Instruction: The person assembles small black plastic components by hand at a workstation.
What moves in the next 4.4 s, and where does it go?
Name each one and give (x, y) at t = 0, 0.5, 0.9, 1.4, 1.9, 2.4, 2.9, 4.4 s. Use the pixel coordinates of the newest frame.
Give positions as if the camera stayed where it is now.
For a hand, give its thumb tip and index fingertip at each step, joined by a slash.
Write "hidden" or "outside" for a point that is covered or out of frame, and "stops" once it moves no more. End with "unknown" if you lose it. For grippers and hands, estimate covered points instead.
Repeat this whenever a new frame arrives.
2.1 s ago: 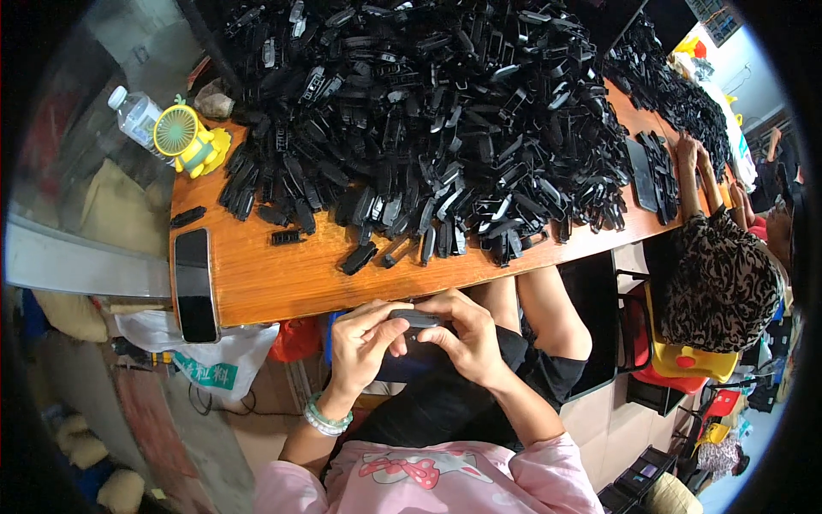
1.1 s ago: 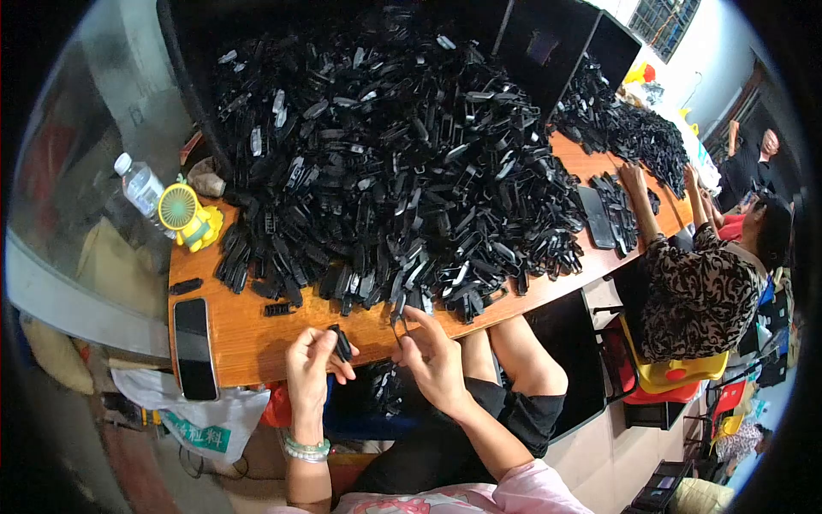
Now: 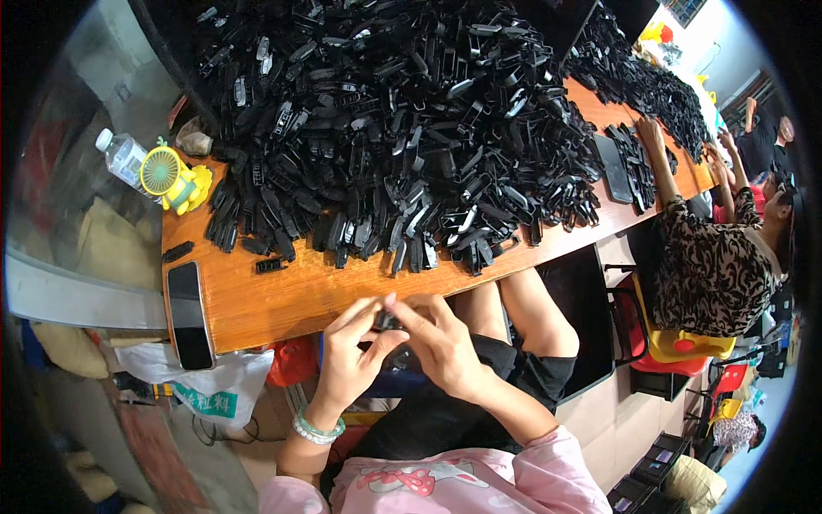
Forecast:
black oval plastic cover: hidden hidden hidden (312, 257) (308, 241) (380, 289) (387, 304) hidden
black plastic clip frame: hidden hidden hidden (476, 236) (464, 203) (418, 278) (408, 302) hidden
black oval plastic cover: hidden hidden hidden hidden hidden (321, 256) (321, 256) (330, 277)
left hand: (398, 322)/(392, 303) (361, 308)/(362, 302) (337, 231)/(327, 238) (331, 246)/(320, 252) (315, 250)/(308, 250) (380, 301)/(373, 283) (388, 315)/(379, 296) (320, 277)/(328, 267)
right hand: (398, 336)/(392, 297) (392, 350)/(392, 332) (457, 228)/(457, 215) (457, 217)/(458, 209) (463, 213)/(469, 203) (415, 291)/(409, 245) (410, 319)/(401, 281) (399, 273)/(389, 260)

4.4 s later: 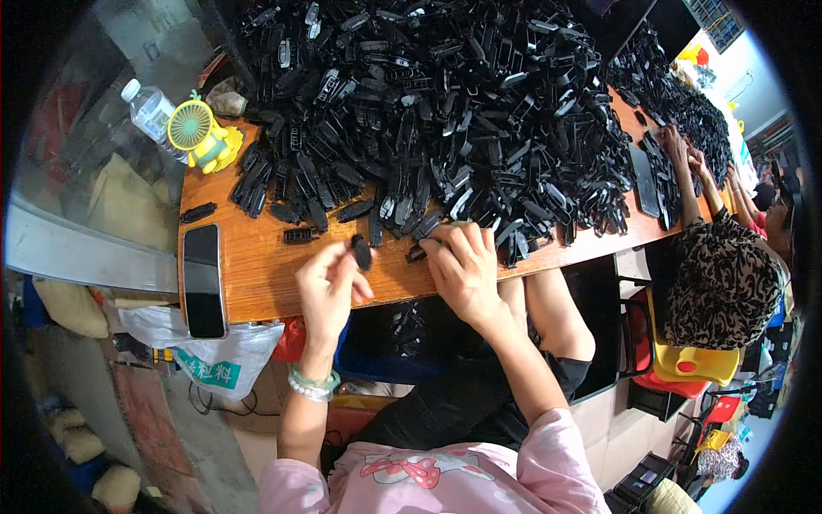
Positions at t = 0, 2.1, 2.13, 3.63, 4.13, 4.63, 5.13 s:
black oval plastic cover: (362, 253) (424, 302) (425, 305) hidden hidden hidden hidden
black plastic clip frame: (417, 252) (431, 310) (432, 313) hidden hidden hidden hidden
black oval plastic cover: (426, 224) (426, 224) (426, 224) (420, 289) (422, 294) (434, 315) hidden
black plastic clip frame: hidden hidden hidden (435, 292) (425, 299) (438, 324) hidden
left hand: (350, 252)/(358, 242) (413, 303)/(421, 289) (414, 305)/(425, 295) (412, 298)/(408, 269) (418, 303)/(412, 278) (422, 323)/(425, 298) (457, 245)/(453, 230)
right hand: (431, 256)/(423, 242) (421, 321)/(430, 286) (421, 323)/(430, 290) (425, 308)/(429, 278) (424, 316)/(426, 285) (427, 340)/(437, 313) (519, 188)/(515, 178)

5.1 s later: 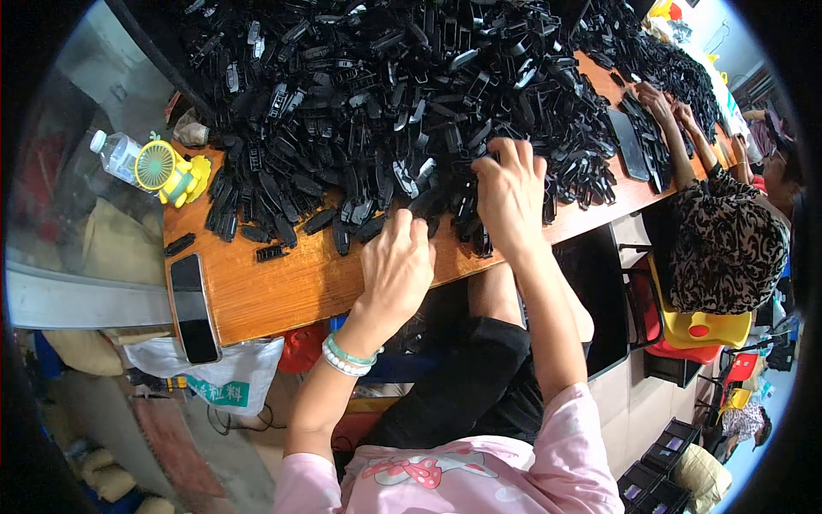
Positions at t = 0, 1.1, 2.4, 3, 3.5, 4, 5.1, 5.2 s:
black oval plastic cover: (404, 237) (404, 237) (375, 258) (405, 280) (407, 284) (409, 301) hidden hidden
black plastic clip frame: hidden hidden (438, 198) (426, 277) (426, 284) (425, 307) hidden hidden
left hand: (429, 239)/(422, 226) (418, 297)/(406, 276) (377, 261)/(382, 251) (409, 296)/(402, 279) (416, 292)/(406, 277) (413, 316)/(418, 286) (400, 276)/(396, 256) (397, 278)/(391, 255)
right hand: (486, 170)/(481, 161) (433, 304)/(422, 264) (442, 213)/(436, 186) (427, 293)/(419, 259) (434, 302)/(422, 264) (423, 310)/(431, 288) (450, 256)/(441, 238) (436, 273)/(434, 244)

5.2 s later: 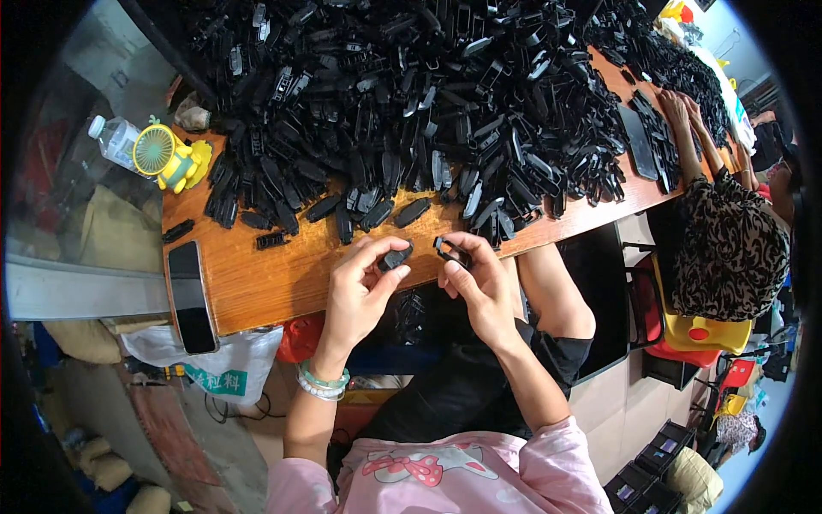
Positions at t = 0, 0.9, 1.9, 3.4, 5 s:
black oval plastic cover: (394, 257) (416, 279) hidden hidden hidden
black plastic clip frame: (451, 251) (432, 280) hidden hidden hidden
black oval plastic cover: (412, 212) (412, 212) hidden (419, 265) hidden
left hand: (405, 268)/(400, 245) (427, 297)/(413, 273) (412, 216)/(408, 213) (420, 279)/(410, 255) (385, 234)/(372, 230)
right hand: (445, 264)/(444, 235) (435, 299)/(427, 262) (456, 206)/(454, 193) (454, 282)/(435, 238) (535, 203)/(546, 191)

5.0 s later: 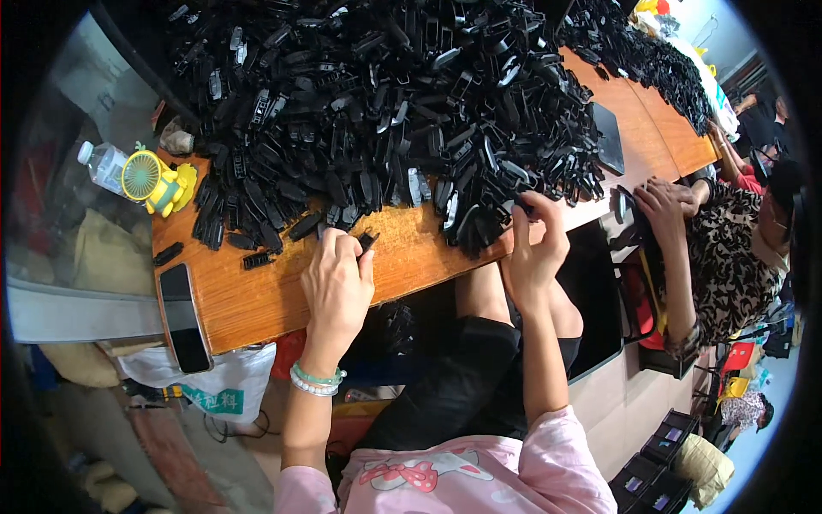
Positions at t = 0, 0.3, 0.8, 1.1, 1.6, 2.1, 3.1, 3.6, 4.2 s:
black oval plastic cover: (365, 242) (394, 275) (405, 291) (405, 290) (408, 298) hidden hidden hidden hidden
black plastic clip frame: (524, 206) (459, 253) (427, 293) (422, 294) (420, 305) hidden hidden hidden hidden
black oval plastic cover: (322, 244) (322, 244) (322, 244) (322, 244) (322, 244) (321, 254) (407, 292) (408, 289) hidden
black plastic clip frame: hidden hidden hidden hidden hidden (497, 228) (434, 293) (425, 292) hidden
left hand: (367, 249)/(353, 247) (406, 293)/(402, 268) (408, 307)/(398, 283) (408, 301)/(399, 281) (408, 309)/(413, 282) (318, 244)/(305, 248) (405, 304)/(399, 281) (415, 303)/(407, 287) (380, 293)/(378, 278)
right hand: (513, 210)/(523, 197) (457, 270)/(453, 237) (428, 307)/(419, 272) (427, 309)/(417, 273) (419, 310)/(420, 283) (485, 232)/(487, 224) (436, 309)/(425, 264) (427, 311)/(417, 273) (408, 324)/(405, 307)

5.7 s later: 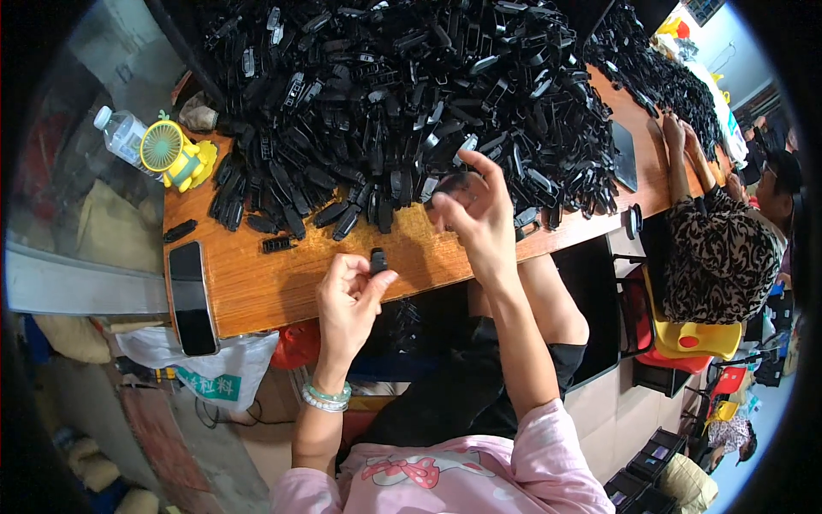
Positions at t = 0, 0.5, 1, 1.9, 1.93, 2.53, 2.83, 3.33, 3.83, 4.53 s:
black oval plastic cover: (378, 262) (409, 286) (408, 301) hidden hidden hidden hidden hidden hidden hidden
black plastic clip frame: (451, 186) (428, 288) (424, 307) hidden hidden hidden hidden hidden hidden hidden
black oval plastic cover: (345, 222) (345, 222) (345, 222) (347, 239) (348, 243) (420, 283) (423, 292) (443, 295) hidden hidden
black plastic clip frame: hidden hidden hidden hidden hidden (439, 291) (433, 296) (452, 303) hidden hidden
black oval plastic cover: hidden (446, 208) (446, 208) (446, 208) (446, 208) (446, 208) (446, 208) (446, 208) (439, 202) (435, 292)
black plastic clip frame: hidden hidden hidden hidden hidden hidden hidden hidden (530, 208) (465, 292)
left hand: (388, 274)/(368, 270) (411, 298)/(401, 281) (410, 307)/(401, 282) (355, 240)/(341, 235) (355, 244)/(342, 240) (421, 294)/(417, 277) (425, 303)/(416, 283) (441, 306)/(445, 283) (442, 206)/(424, 213) (431, 308)/(425, 284)
right hand: (435, 199)/(449, 165) (432, 306)/(418, 267) (419, 322)/(416, 282) (462, 179)/(459, 171) (463, 181)/(459, 172) (440, 304)/(434, 271) (438, 311)/(433, 279) (453, 305)/(455, 290) (522, 199)/(524, 191) (450, 303)/(444, 276)

